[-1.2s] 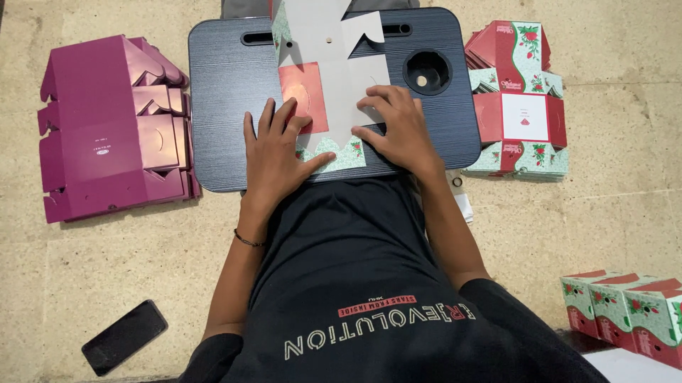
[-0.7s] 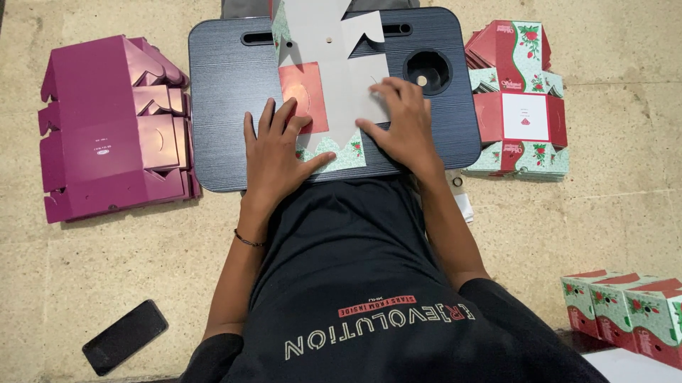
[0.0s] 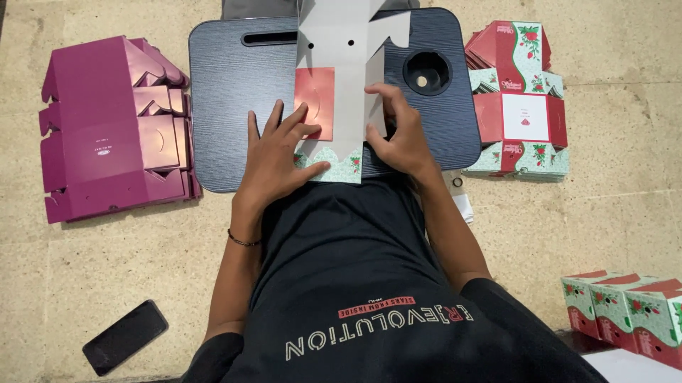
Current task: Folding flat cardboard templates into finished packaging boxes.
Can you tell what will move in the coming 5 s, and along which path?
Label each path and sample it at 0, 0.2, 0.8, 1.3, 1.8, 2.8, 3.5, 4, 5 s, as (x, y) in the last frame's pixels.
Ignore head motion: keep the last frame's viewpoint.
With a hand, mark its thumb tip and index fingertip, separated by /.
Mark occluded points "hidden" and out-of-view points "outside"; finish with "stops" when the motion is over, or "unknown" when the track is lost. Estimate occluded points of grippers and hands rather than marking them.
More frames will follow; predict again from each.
red and mint floral cardboard box template: (331, 77) (333, 79) (332, 78) (332, 78) (332, 79) (330, 78) (332, 79) (330, 77) (338, 101)
left hand: (330, 166)/(318, 129) (329, 165)/(318, 113) (338, 160)/(333, 125) (339, 160)/(334, 126) (338, 161)/(334, 126) (338, 160)/(333, 127) (336, 181)/(333, 133) (336, 184)/(348, 154) (320, 193)/(326, 190)
right hand: (367, 128)/(367, 82) (350, 142)/(356, 89) (360, 116)/(358, 103) (355, 119)/(359, 91) (358, 121)/(367, 99) (356, 118)/(383, 122) (346, 110)/(366, 77) (351, 105)/(366, 82) (388, 86)/(411, 58)

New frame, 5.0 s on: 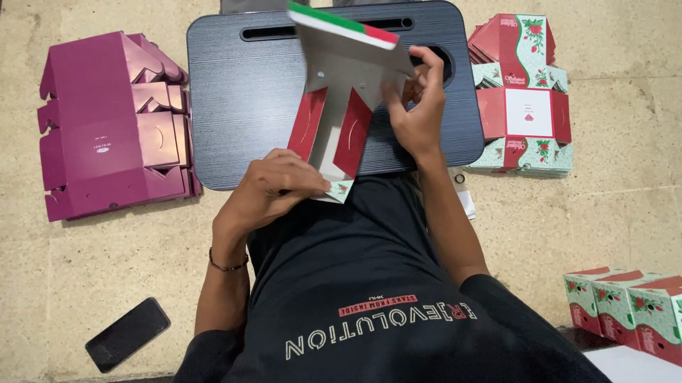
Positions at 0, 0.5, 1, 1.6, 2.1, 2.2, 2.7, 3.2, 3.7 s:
red and mint floral cardboard box template: (338, 98) (342, 97) (340, 95) (338, 102) (334, 110) (333, 110) (332, 109) stops
left hand: (320, 191)/(326, 189) (300, 125)/(277, 126) (308, 167)/(312, 128) (338, 127)/(306, 80) (325, 126)/(334, 108) (326, 125)/(333, 114) (340, 132)/(359, 112) (339, 130)/(351, 113) (339, 130)/(349, 114)
right hand: (388, 82)/(412, 53) (407, 100)/(433, 70) (387, 93)/(392, 73) (366, 110)/(381, 80) (368, 112)/(371, 103) (362, 116)/(368, 109) (371, 115)/(374, 96) (372, 108)/(367, 93) (372, 109)/(361, 96)

